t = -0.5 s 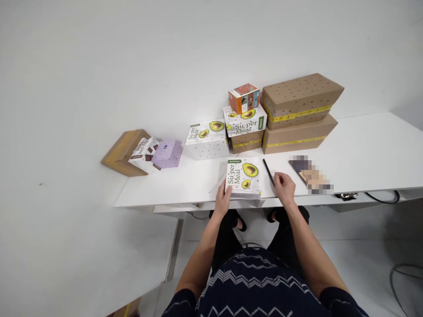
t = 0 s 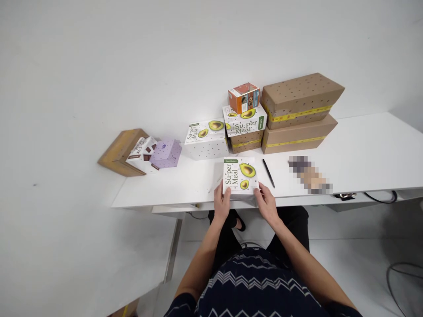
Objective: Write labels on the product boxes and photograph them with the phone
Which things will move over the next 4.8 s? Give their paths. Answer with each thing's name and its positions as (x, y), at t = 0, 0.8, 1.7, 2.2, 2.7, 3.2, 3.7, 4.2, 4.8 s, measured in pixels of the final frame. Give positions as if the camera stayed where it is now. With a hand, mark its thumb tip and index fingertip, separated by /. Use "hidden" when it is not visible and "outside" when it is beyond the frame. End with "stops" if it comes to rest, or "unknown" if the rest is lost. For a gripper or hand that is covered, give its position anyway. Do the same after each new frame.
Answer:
black pen: (268, 173) (268, 173) (268, 173) (268, 170) (298, 170) (255, 167) (252, 168) (253, 168) (266, 171)
left hand: (228, 188)/(225, 179) (241, 198)/(220, 184) (223, 193)/(220, 186) (223, 192)/(223, 185) (240, 193)/(240, 185) (250, 191)/(249, 181) stops
right hand: (256, 189)/(255, 182) (253, 193)/(249, 186) (259, 192)/(254, 190) (272, 177)/(277, 176) (278, 170)/(281, 171) (244, 169)/(244, 171) (243, 171)/(242, 172) (243, 170)/(243, 172) (264, 178)/(268, 178)

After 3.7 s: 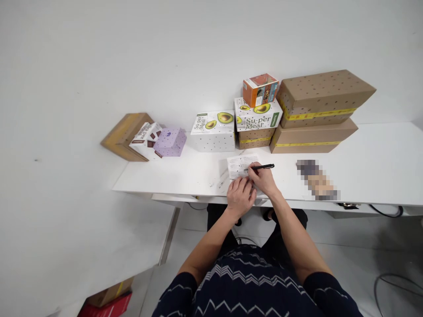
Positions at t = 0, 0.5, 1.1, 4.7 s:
black pen: (260, 167) (261, 167) (273, 172) hidden
smartphone: (317, 180) (317, 180) (317, 180) (259, 185)
left hand: (254, 190)/(255, 180) (254, 190)/(254, 181) (254, 190)/(254, 181) (235, 181)/(239, 184)
right hand: (249, 169)/(248, 170) (250, 168)/(249, 170) (269, 178)/(273, 179) (270, 179)/(251, 178)

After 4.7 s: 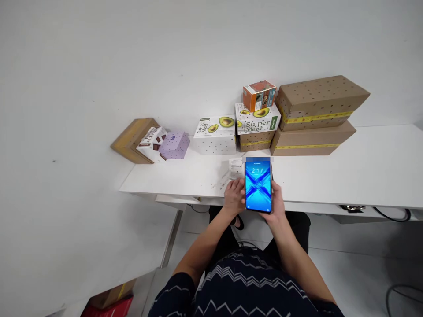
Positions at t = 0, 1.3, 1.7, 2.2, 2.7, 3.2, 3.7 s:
small white avocado Super Meal box: (238, 170) (212, 172) (161, 183) (130, 174) stops
large white avocado Super Meal box: (215, 135) (215, 135) (215, 135) (215, 135) (215, 134) (220, 157) (238, 160)
smartphone: (258, 185) (313, 178) (312, 177) (312, 176) (313, 176) (313, 177) (317, 184)
left hand: (236, 182)/(240, 185) (219, 192)/(212, 178) (172, 197)/(161, 190) (161, 177)/(147, 173) (204, 132)/(197, 134) (201, 176)/(200, 169) (211, 177)/(218, 170)
right hand: (269, 179)/(250, 178) (304, 182)/(314, 177) (303, 182)/(313, 177) (304, 183)/(314, 176) (305, 182)/(315, 176) (305, 183)/(315, 177) (284, 178)/(288, 166)

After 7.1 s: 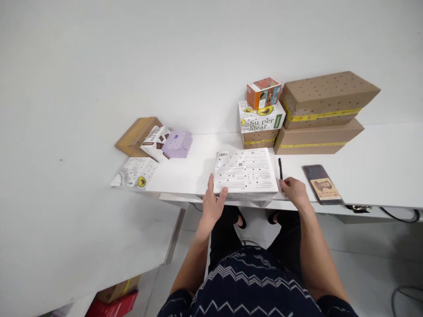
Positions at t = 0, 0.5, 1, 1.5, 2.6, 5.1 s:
black pen: (281, 171) (300, 160) (269, 155) (269, 155) (279, 174) (279, 174)
smartphone: (323, 184) (323, 184) (323, 184) (323, 184) (317, 180) (249, 183)
left hand: (226, 189)/(211, 174) (255, 188)/(253, 176) (258, 187)/(253, 175) (258, 187)/(253, 175) (260, 190)/(252, 172) unknown
right hand: (280, 181)/(282, 187) (275, 159)/(274, 159) (257, 160)/(256, 162) (256, 160)/(255, 162) (307, 184)/(324, 180) (261, 176)/(240, 174)

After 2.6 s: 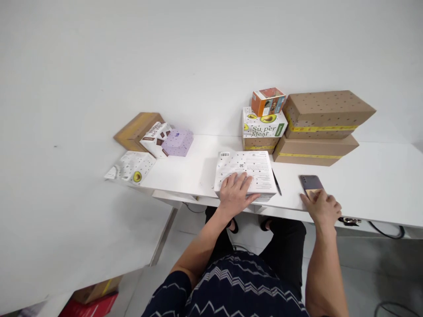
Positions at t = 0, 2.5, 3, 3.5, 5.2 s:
large white avocado Super Meal box: (245, 174) hidden (235, 169) (216, 174) (150, 166)
smartphone: (313, 189) (250, 187) (252, 187) hidden (323, 189)
right hand: (303, 193)/(319, 190) (261, 180)/(241, 177) (264, 181)/(244, 177) unknown

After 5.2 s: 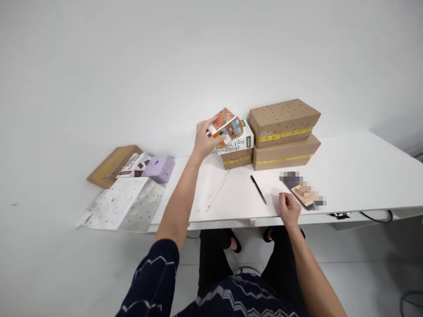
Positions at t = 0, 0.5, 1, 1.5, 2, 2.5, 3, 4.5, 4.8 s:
small orange box: (225, 126) (228, 199) (222, 195) (217, 200) (219, 198) (224, 198) (220, 202) (227, 200) (226, 201)
black pen: (258, 189) (258, 189) (258, 189) (258, 189) (258, 189) (258, 189) (258, 189) (249, 182) (245, 183)
left hand: (223, 145)/(214, 125) (226, 203)/(221, 196) (227, 209)/(218, 193) (224, 202)/(213, 191) (226, 206)/(206, 192) (227, 210)/(219, 195) (226, 207)/(211, 193) (224, 197)/(223, 188) (224, 197)/(223, 188)
right hand: (281, 194)/(279, 197) (279, 195)/(278, 198) (279, 195)/(278, 198) (279, 196)/(278, 198) (279, 195)/(277, 198) (279, 196)/(277, 198) (278, 195)/(277, 198) (234, 186)/(234, 188) (230, 189)/(231, 191)

